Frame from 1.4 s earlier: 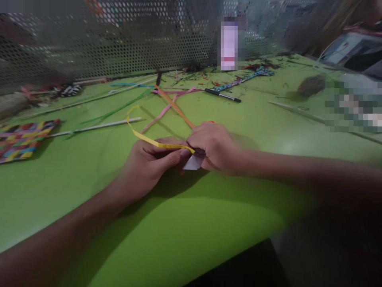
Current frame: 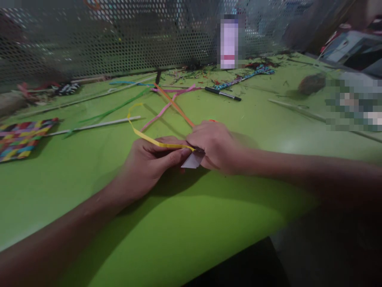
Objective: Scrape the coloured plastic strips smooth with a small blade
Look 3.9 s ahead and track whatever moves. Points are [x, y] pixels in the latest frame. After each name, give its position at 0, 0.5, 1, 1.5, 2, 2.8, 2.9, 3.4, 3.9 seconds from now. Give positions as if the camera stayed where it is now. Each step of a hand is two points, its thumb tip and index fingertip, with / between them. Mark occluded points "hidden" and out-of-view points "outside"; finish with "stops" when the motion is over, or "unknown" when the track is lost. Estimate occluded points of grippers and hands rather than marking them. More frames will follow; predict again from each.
yellow plastic strip: [143, 136] [143, 136] [145, 137] [146, 137] [144, 135] [144, 137] [144, 136] [148, 125] [146, 127]
utility knife with orange-red handle: [198, 155] [197, 155] [196, 157] [195, 158] [197, 157] [196, 158] [196, 158] [212, 138] [210, 147]
right hand: [192, 150]/[200, 154] [191, 149]/[197, 154] [190, 150]/[193, 155] [191, 150]/[195, 155] [192, 150]/[196, 155] [194, 150]/[197, 155] [195, 151]/[199, 156] [196, 140]/[200, 143] [198, 143]/[200, 148]

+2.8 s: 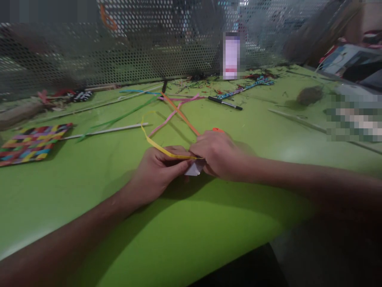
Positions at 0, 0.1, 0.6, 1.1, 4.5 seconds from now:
yellow plastic strip: [153, 143] [153, 143] [157, 133] [155, 135] [196, 151]
utility knife with orange-red handle: [199, 164] [199, 164] [214, 146] [212, 154] hidden
left hand: [194, 162]/[197, 173] [195, 161]/[195, 174] [195, 153]/[190, 168] [202, 160]/[192, 167] [212, 204]/[204, 203]
right hand: [197, 156]/[200, 161] [198, 157]/[201, 162] [200, 147]/[203, 150] [201, 150]/[203, 155] [322, 66]/[326, 62]

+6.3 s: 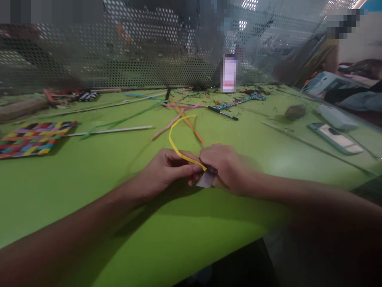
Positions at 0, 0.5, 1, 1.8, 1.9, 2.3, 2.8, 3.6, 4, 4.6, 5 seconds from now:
yellow plastic strip: [173, 144] [168, 144] [169, 145] [169, 146] [169, 145] [169, 146] [169, 146] [170, 146] [170, 146] [168, 138] [171, 139]
utility knife with orange-red handle: [209, 174] [208, 172] [209, 172] [208, 172] [208, 172] [207, 172] [206, 173] [204, 172] [204, 173] [219, 156] [217, 165]
left hand: [206, 170]/[202, 178] [204, 166]/[206, 174] [203, 168]/[206, 174] [203, 169]/[201, 181] [203, 169]/[200, 182] [203, 170]/[199, 184] [203, 170]/[198, 185] [201, 173]/[205, 180] [201, 174]/[205, 182] [197, 163]/[195, 170] [199, 167]/[199, 173]
right hand: [199, 169]/[207, 174] [199, 168]/[209, 172] [199, 168]/[208, 172] [201, 168]/[209, 172] [201, 168]/[210, 171] [203, 167]/[209, 172] [200, 166]/[207, 172] [199, 167]/[201, 171] [200, 167]/[202, 172] [202, 156]/[207, 158] [201, 167]/[206, 170]

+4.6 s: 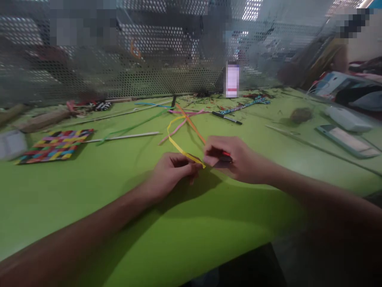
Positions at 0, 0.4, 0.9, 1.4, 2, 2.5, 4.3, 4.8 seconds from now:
yellow plastic strip: [174, 143] [177, 145] [182, 153] [183, 150] [180, 147] [186, 150] [197, 167] [196, 167]
utility knife with orange-red handle: [223, 160] [221, 169] [217, 173] [225, 165] [210, 166] hidden hidden hidden
left hand: [202, 167]/[200, 174] [204, 171]/[204, 177] [204, 179]/[204, 183] [205, 171]/[201, 179] [203, 175]/[200, 180] [206, 184]/[203, 189] [211, 215]/[207, 214] [210, 213]/[209, 215]
right hand: [207, 160]/[212, 163] [206, 171]/[210, 174] [208, 166]/[214, 173] [208, 166]/[207, 169] [202, 162]/[203, 164] [191, 130]/[186, 133] unknown

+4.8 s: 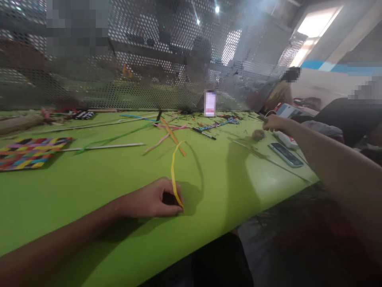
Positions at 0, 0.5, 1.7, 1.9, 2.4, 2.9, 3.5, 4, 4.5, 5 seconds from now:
yellow plastic strip: [173, 174] [167, 164] [154, 157] [154, 157] [153, 157] stops
left hand: [182, 212]/[181, 214] [184, 185]/[180, 190] [179, 172]/[174, 186] [179, 173]/[172, 187] [179, 173]/[178, 183] [179, 174]/[180, 182] [179, 174]/[178, 183] [179, 175]/[177, 185] [179, 175]/[180, 182] [179, 175]/[180, 183]

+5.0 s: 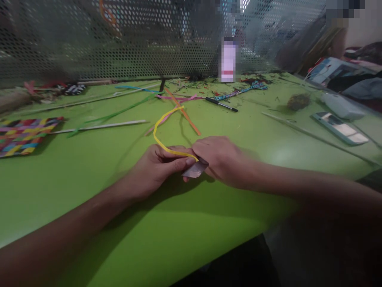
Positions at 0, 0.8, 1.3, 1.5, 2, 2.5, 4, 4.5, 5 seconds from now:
yellow plastic strip: [156, 138] [156, 139] [158, 141] [158, 141] [158, 142] [159, 142] [165, 147] [164, 143] [163, 134]
utility knife with orange-red handle: [201, 164] [200, 165] [201, 166] [200, 165] [199, 165] [198, 165] [200, 169] [199, 169] [217, 153]
left hand: [196, 162]/[198, 171] [195, 162]/[192, 175] [196, 165]/[196, 173] [196, 165]/[195, 174] [196, 164]/[196, 173] [197, 164]/[197, 171] [199, 171]/[196, 178] [199, 172]/[197, 178] [198, 165]/[194, 171]
right hand: [193, 157]/[200, 163] [194, 156]/[199, 163] [193, 157]/[197, 162] [191, 156]/[195, 161] [192, 156]/[193, 160] [193, 155]/[196, 163] [192, 160]/[201, 166] [193, 160]/[197, 166] [200, 155]/[206, 157]

